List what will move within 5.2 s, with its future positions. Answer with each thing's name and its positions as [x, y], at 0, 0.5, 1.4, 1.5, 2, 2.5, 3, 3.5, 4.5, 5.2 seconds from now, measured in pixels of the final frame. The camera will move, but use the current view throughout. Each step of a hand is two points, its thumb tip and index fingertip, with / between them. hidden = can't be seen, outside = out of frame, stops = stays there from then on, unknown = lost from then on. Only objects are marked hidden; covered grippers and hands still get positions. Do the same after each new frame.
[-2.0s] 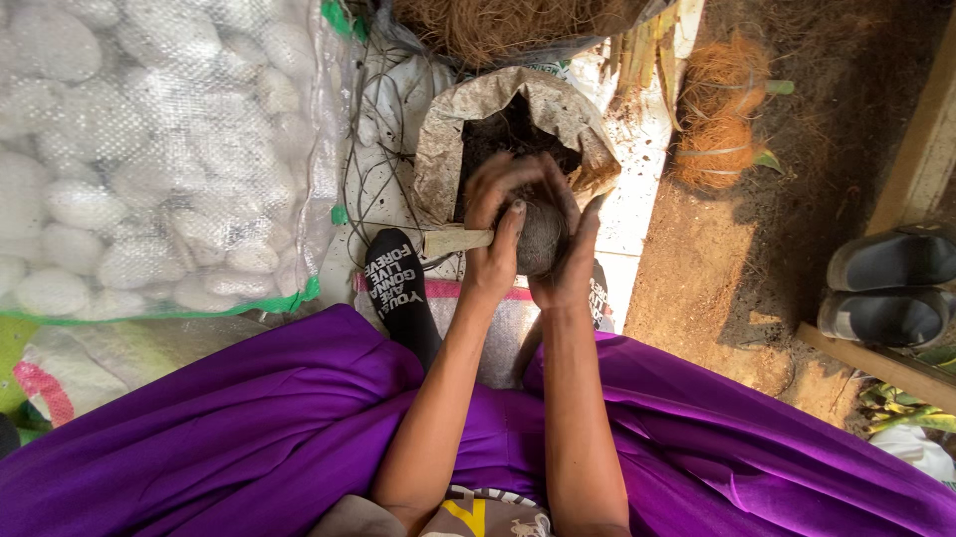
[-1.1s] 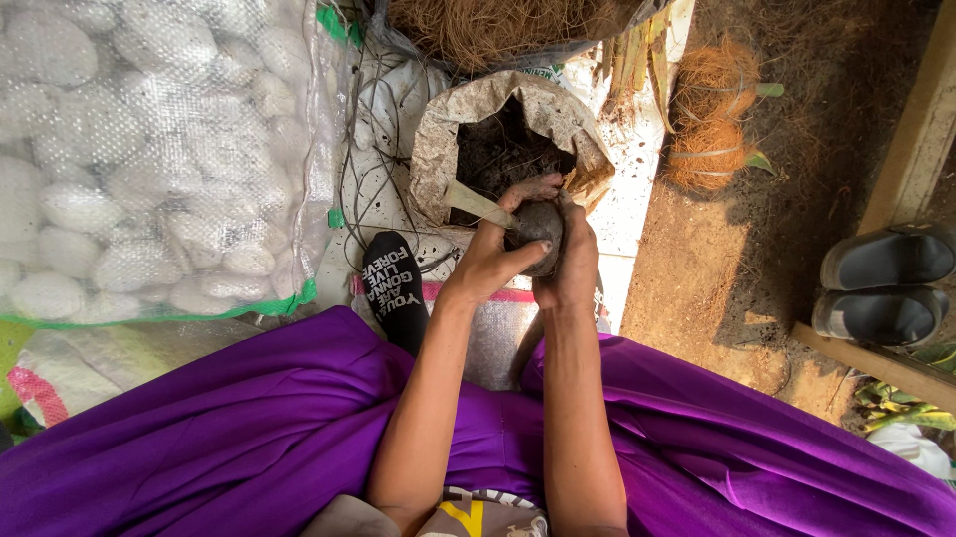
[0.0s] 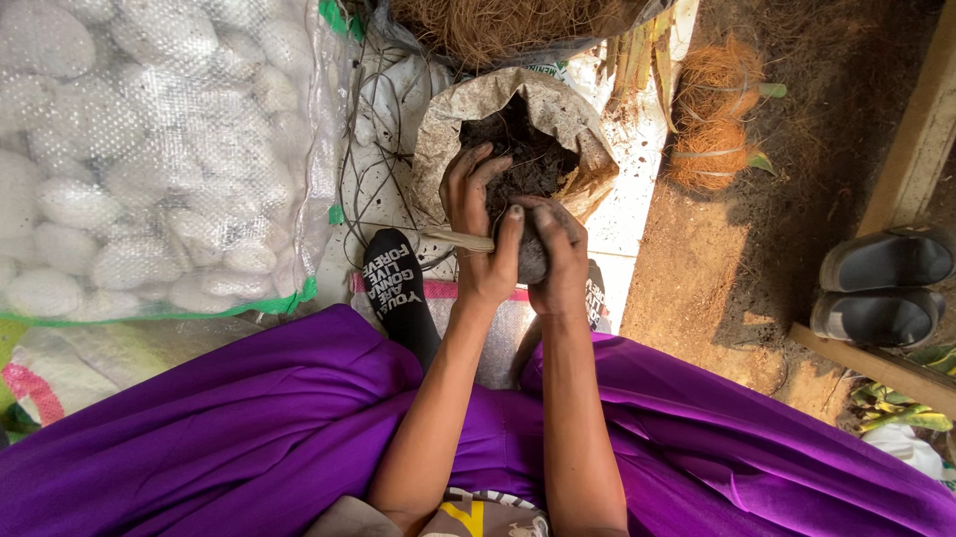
left hand: [515, 208]/[503, 165] [507, 208]/[532, 199] [517, 203]/[537, 207] [533, 218]/[546, 217] [504, 210]/[499, 177] [502, 202]/[526, 196] [504, 206]/[497, 164] [495, 205]/[529, 204] [516, 213]/[534, 173] [513, 198]/[540, 200]
right hand: [538, 212]/[517, 203] [548, 224]/[524, 204] [552, 207]/[552, 163] [589, 206]/[542, 161] [545, 214]/[521, 192] [555, 216]/[525, 215] [534, 221]/[515, 215] [544, 221]/[538, 183] [614, 214]/[541, 183] [580, 211]/[547, 163]

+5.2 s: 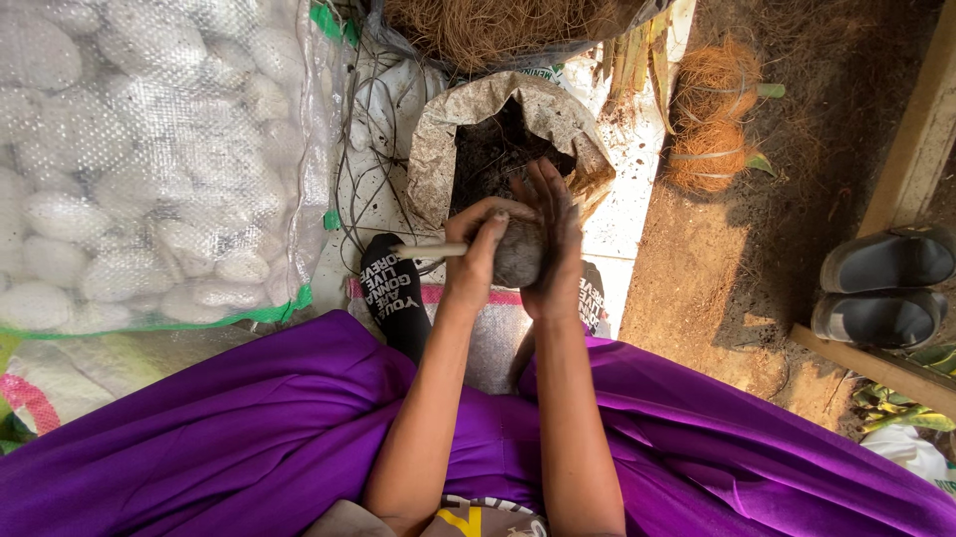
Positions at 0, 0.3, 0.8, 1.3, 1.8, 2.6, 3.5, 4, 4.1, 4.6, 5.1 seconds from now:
soil ball with plant cutting: [517, 251] [532, 261] [533, 247] [536, 250] [498, 226] [455, 225] [450, 224] [473, 216] [485, 215] [498, 203] [508, 208]
clump of dark soil: hidden hidden hidden hidden hidden [532, 192] [502, 197] [548, 173] [557, 183] [507, 185] hidden
left hand: [511, 201]/[537, 203] [538, 218]/[544, 167] [518, 201]/[511, 153] [520, 215]/[524, 158] [463, 182]/[499, 171] [428, 175]/[426, 164] [429, 173]/[423, 162] [456, 168]/[455, 156] [458, 169]/[439, 159] [493, 203]/[470, 164] [514, 208]/[497, 169]
right hand: [578, 214]/[544, 166] [550, 221]/[528, 223] [561, 224]/[541, 213] [597, 223]/[552, 174] [605, 217]/[574, 174] [511, 198]/[552, 170] [474, 197]/[510, 160] [550, 204]/[581, 166] [547, 217]/[566, 177] [527, 246]/[522, 202] [540, 222]/[564, 182]

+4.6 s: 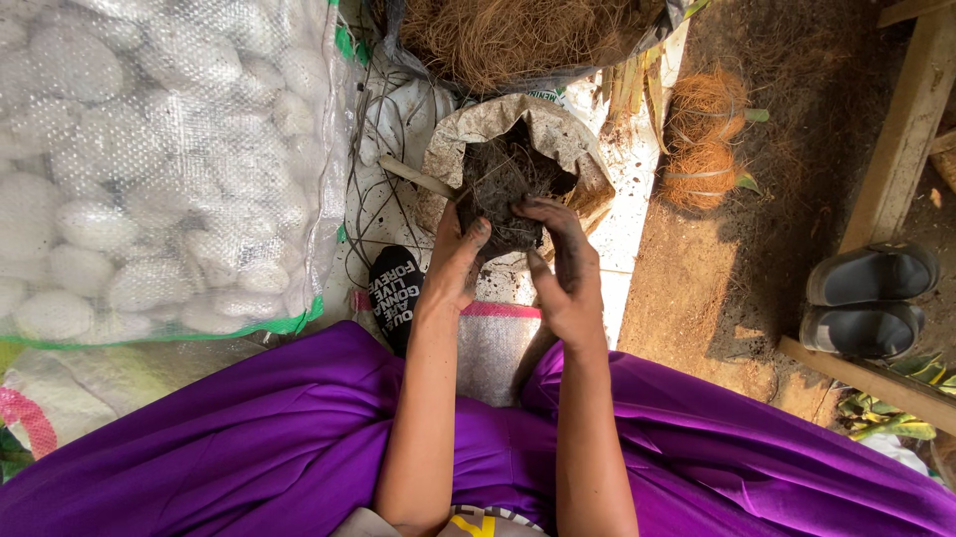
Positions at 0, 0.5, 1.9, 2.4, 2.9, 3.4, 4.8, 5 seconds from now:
soil ball with plant cutting: [499, 218] [509, 224] [518, 221] [520, 222] [515, 235] [511, 250] [518, 257] [522, 259]
left hand: [496, 219]/[470, 181] [515, 223]/[497, 185] [517, 231]/[489, 186] [519, 238]/[511, 201] [517, 243]/[504, 192] [512, 238]/[509, 197] [525, 220]/[531, 198] [529, 224]/[533, 206]
right hand: [529, 260]/[524, 217] [540, 237]/[563, 198] [507, 245]/[547, 212] [525, 236]/[535, 211] [538, 232]/[537, 198] [534, 237]/[544, 200] [533, 234]/[535, 205] [541, 235]/[532, 212]

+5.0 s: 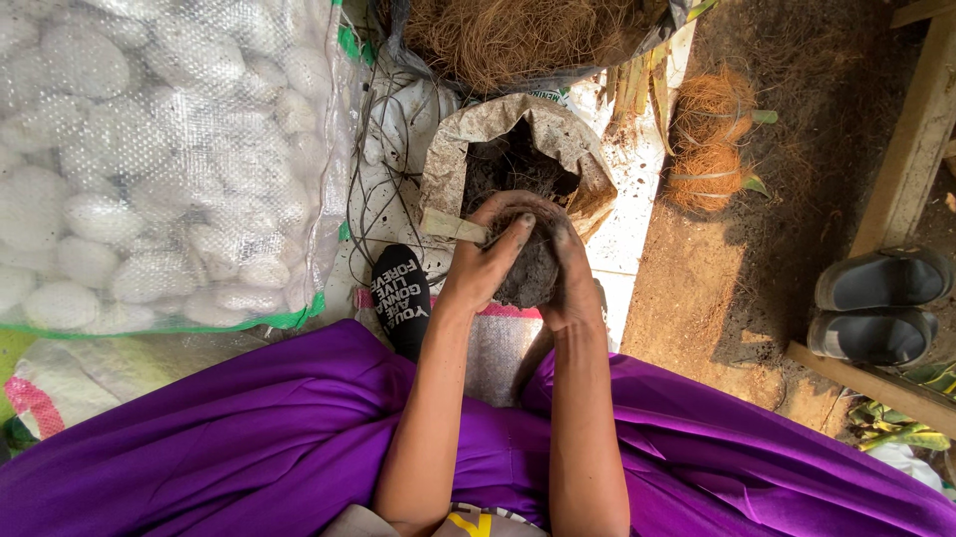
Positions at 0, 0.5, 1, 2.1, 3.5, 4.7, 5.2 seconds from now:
soil ball with plant cutting: [526, 260] [542, 251] [525, 257] [516, 226] [518, 258] [514, 276] [516, 281]
left hand: [533, 224]/[537, 206] [539, 234]/[546, 197] [533, 238]/[549, 211] [538, 229]/[523, 195] [534, 231]/[538, 192] [521, 248]/[540, 210] [531, 231]/[517, 170]
right hand: [545, 235]/[537, 213] [584, 229]/[558, 200] [543, 234]/[543, 208] [585, 224]/[550, 181] [550, 221]/[538, 192] [597, 217]/[520, 209] [525, 242]/[513, 231]

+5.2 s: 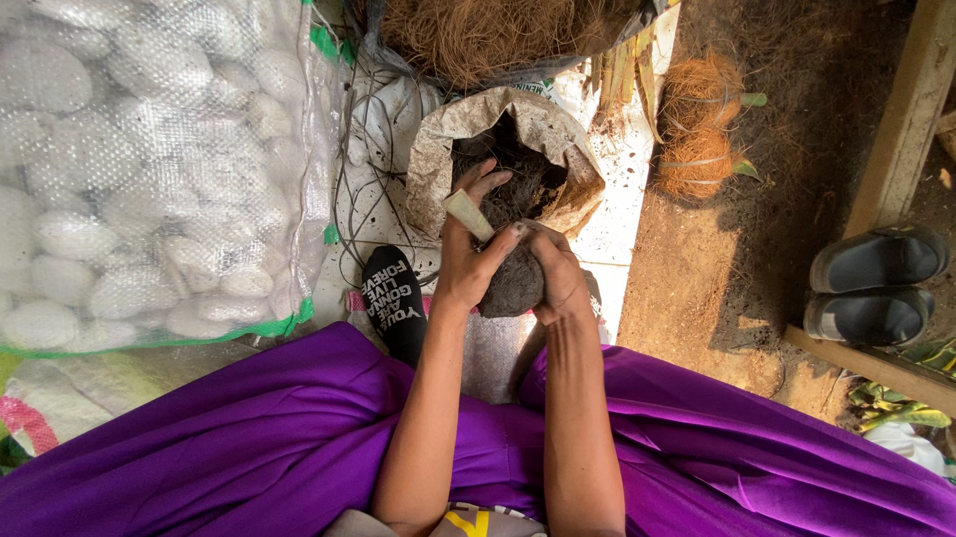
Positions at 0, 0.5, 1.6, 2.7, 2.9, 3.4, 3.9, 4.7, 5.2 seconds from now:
soil ball with plant cutting: [509, 276] [494, 234] [505, 216] [518, 250] [515, 250] [520, 253] [524, 237] [523, 254] [516, 243]
left hand: [522, 225]/[505, 165] [446, 186]/[491, 188] [506, 203]/[503, 166] [504, 212]/[518, 202] [502, 216]/[518, 210] [494, 206]/[481, 161] [431, 193]/[474, 172] [512, 227]/[530, 191] [507, 198]/[511, 198]
right hand: [518, 236]/[506, 226] [569, 207]/[568, 182] [533, 220]/[531, 181] [601, 207]/[548, 181] [600, 204]/[534, 175] [585, 211]/[514, 201] [577, 211]/[548, 198] [557, 213]/[519, 206] [560, 221]/[533, 193]

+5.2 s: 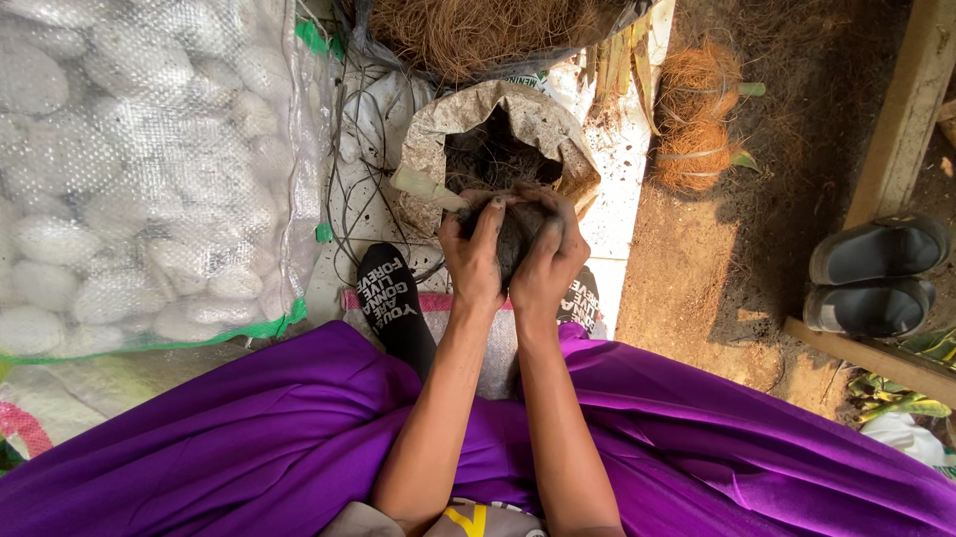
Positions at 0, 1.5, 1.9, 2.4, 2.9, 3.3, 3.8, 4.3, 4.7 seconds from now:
soil ball with plant cutting: [512, 239] [525, 237] [506, 240] [528, 250] [547, 250] [525, 251] stops
left hand: [503, 193]/[507, 193] [512, 214]/[487, 165] [495, 206]/[500, 193] [553, 256]/[538, 172] [556, 255]/[527, 161] [511, 218]/[518, 205] [514, 223]/[499, 165] [488, 215]/[525, 208] [521, 213]/[521, 162]
right hand: [556, 215]/[529, 187] [579, 221]/[547, 205] [557, 208]/[528, 208] [558, 210]/[522, 202] [593, 225]/[568, 202] [559, 240]/[538, 223] [558, 214]/[529, 204] [580, 221]/[533, 201] [568, 218]/[543, 197]

